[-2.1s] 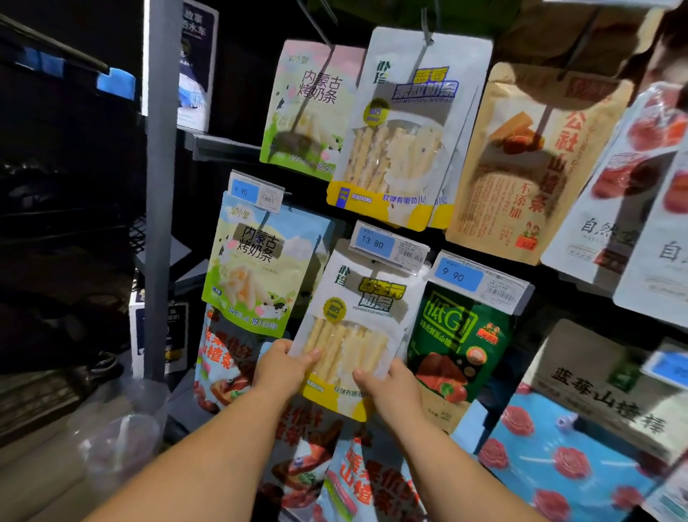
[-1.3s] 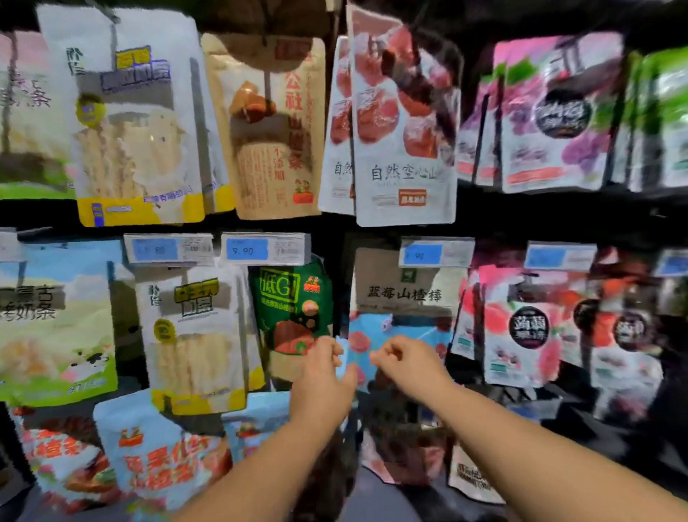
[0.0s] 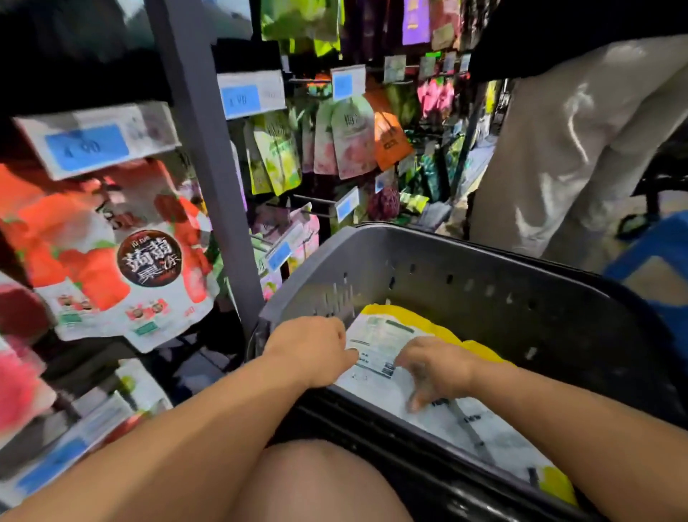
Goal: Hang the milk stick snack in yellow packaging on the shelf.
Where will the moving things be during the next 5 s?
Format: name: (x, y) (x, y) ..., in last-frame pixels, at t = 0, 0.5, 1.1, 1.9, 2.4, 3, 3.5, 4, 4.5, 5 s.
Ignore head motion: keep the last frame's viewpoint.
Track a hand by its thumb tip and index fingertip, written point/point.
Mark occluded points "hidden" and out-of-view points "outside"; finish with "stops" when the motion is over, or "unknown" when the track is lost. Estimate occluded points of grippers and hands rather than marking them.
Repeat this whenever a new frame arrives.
white and yellow milk stick pouch: (389, 353) (396, 357) (391, 343) (391, 311) (352, 281) (306, 271) (307, 268) (305, 270) (298, 269) (300, 265)
white and yellow milk stick pouch: hidden hidden (408, 366) (408, 366) (408, 366) (408, 366) (407, 374) (403, 367) (419, 333) (442, 288)
left hand: (358, 347)/(339, 345) (360, 352)/(338, 355) (358, 349)/(338, 355) (386, 356)/(349, 339) (348, 309)/(330, 323) (317, 300)/(289, 331) (321, 303)/(291, 326) (320, 302)/(298, 317) (317, 302)/(294, 332) (317, 300)/(298, 324)
right hand: (407, 407)/(395, 363) (386, 410)/(383, 382) (400, 350)/(413, 365) (442, 243)/(422, 252) (418, 267)/(412, 282) (418, 402)/(404, 363) (406, 411)/(392, 365) (404, 379)/(394, 369) (431, 327)/(436, 340) (481, 275)/(469, 290)

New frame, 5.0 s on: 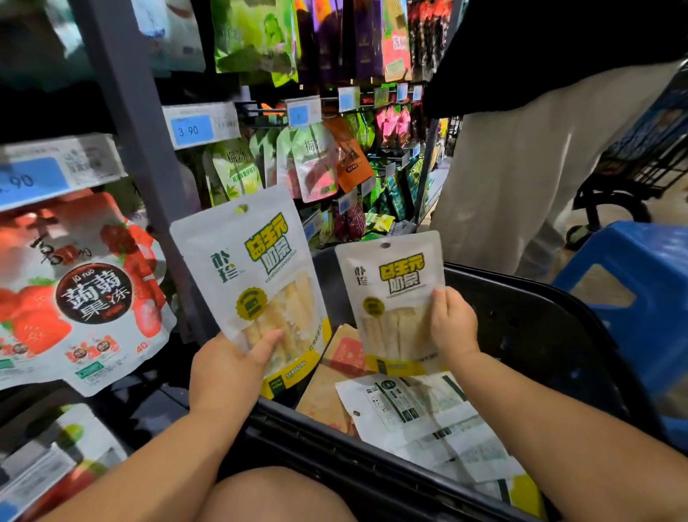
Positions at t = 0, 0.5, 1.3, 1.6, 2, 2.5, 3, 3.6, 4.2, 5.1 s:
white and yellow milk stick pouch: (258, 288) (263, 291) (255, 287) (230, 233) outside hidden hidden hidden hidden hidden
white and yellow milk stick pouch: (396, 305) (370, 334) (385, 290) (369, 210) outside hidden hidden hidden hidden hidden
left hand: (276, 324)/(257, 350) (275, 328)/(247, 365) (269, 314)/(249, 314) (235, 277)/(222, 277) outside unknown
right hand: (439, 288)/(429, 303) (385, 334)/(392, 322) (385, 318)/(388, 314) (373, 267)/(373, 257) (134, 280)/(140, 258) unknown

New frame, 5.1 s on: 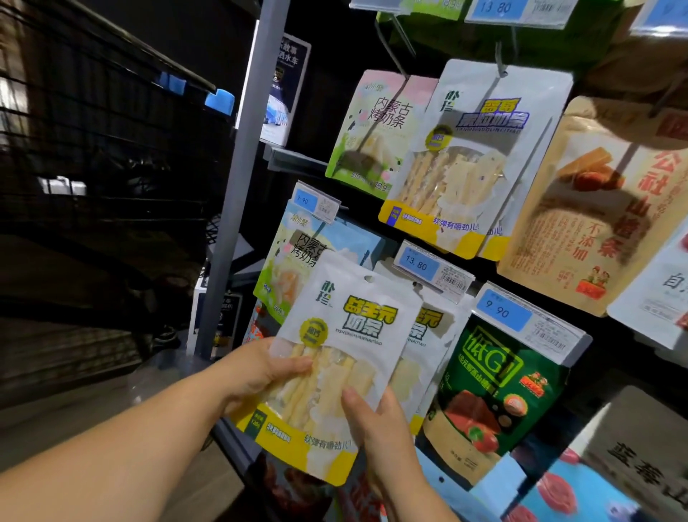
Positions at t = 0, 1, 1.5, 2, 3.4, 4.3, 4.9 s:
white and yellow milk stick pouch: (333, 366) (390, 356) (400, 348) (401, 344) hidden hidden hidden
left hand: (320, 369)/(315, 360) (365, 356)/(335, 320) (390, 342)/(362, 303) (388, 339)/(363, 300) unknown
right hand: (341, 382)/(353, 366) (400, 384)/(432, 376) (412, 371)/(450, 350) (409, 367)/(444, 353) unknown

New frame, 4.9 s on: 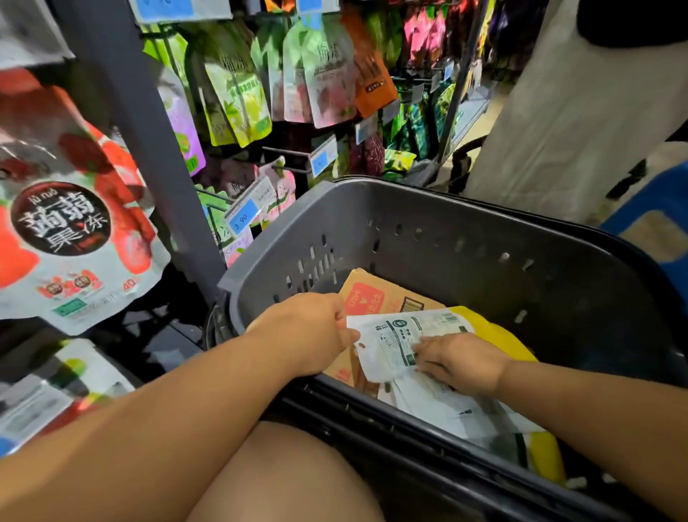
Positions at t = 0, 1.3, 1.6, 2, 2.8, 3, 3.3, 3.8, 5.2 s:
white and yellow milk stick pouch: (414, 339) (376, 260) (340, 238) (334, 235) (326, 231) (328, 230) (329, 224) (278, 153) hidden
white and yellow milk stick pouch: (457, 404) (457, 404) (457, 404) (465, 378) (436, 343) (444, 302) (467, 266) (446, 130) hidden
left hand: (358, 326)/(340, 329) (367, 306)/(350, 314) (342, 277)/(326, 286) (338, 271)/(320, 274) (334, 266)/(315, 273) (332, 266)/(316, 266) (332, 265)/(318, 271) (296, 204)/(287, 208) unknown
right hand: (418, 362)/(418, 366) (425, 246)/(422, 256) (435, 392)/(409, 347) (462, 419)/(410, 352) (426, 355)/(431, 364) (436, 303)/(442, 315) (486, 224)/(470, 231) (506, 57)/(474, 54) unknown

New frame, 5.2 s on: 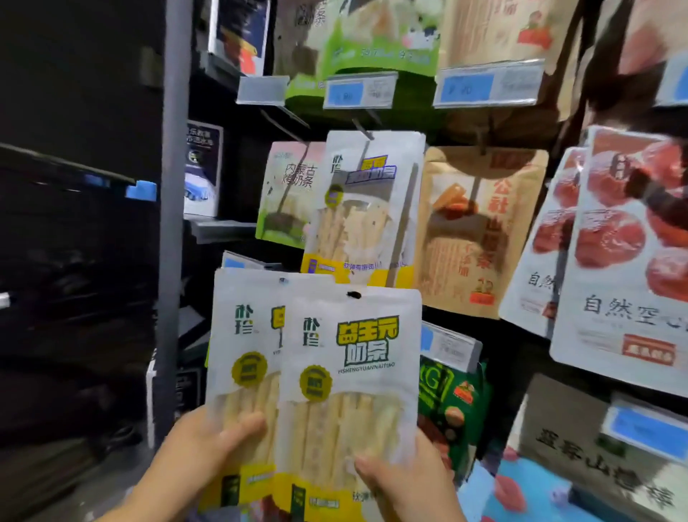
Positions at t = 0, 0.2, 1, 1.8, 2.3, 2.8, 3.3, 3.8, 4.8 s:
white and yellow milk stick pouch: hidden (215, 369) (195, 372) (206, 375) (228, 382) (252, 418) (313, 408) (330, 395) (328, 391)
white and yellow milk stick pouch: hidden (320, 428) (317, 397) (328, 395) (332, 384) (332, 384) hidden hidden hidden

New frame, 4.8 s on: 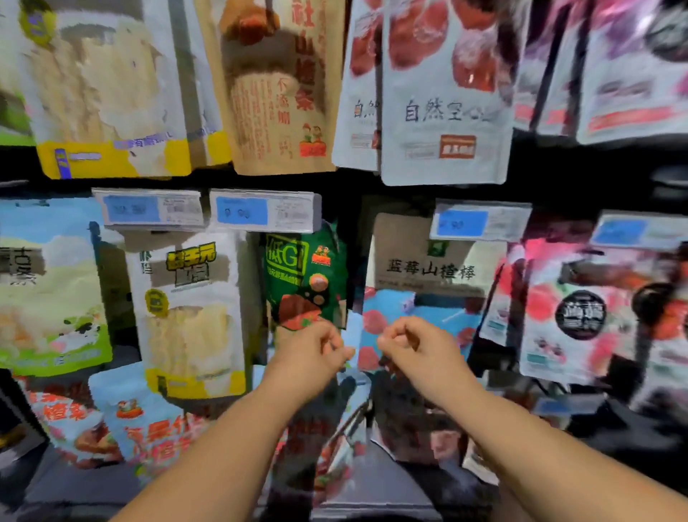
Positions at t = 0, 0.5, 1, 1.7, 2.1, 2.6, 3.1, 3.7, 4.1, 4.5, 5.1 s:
left hand: (350, 351)/(336, 353) outside outside outside outside outside outside outside outside outside outside
right hand: (377, 342)/(385, 346) outside outside outside outside outside outside outside outside outside outside

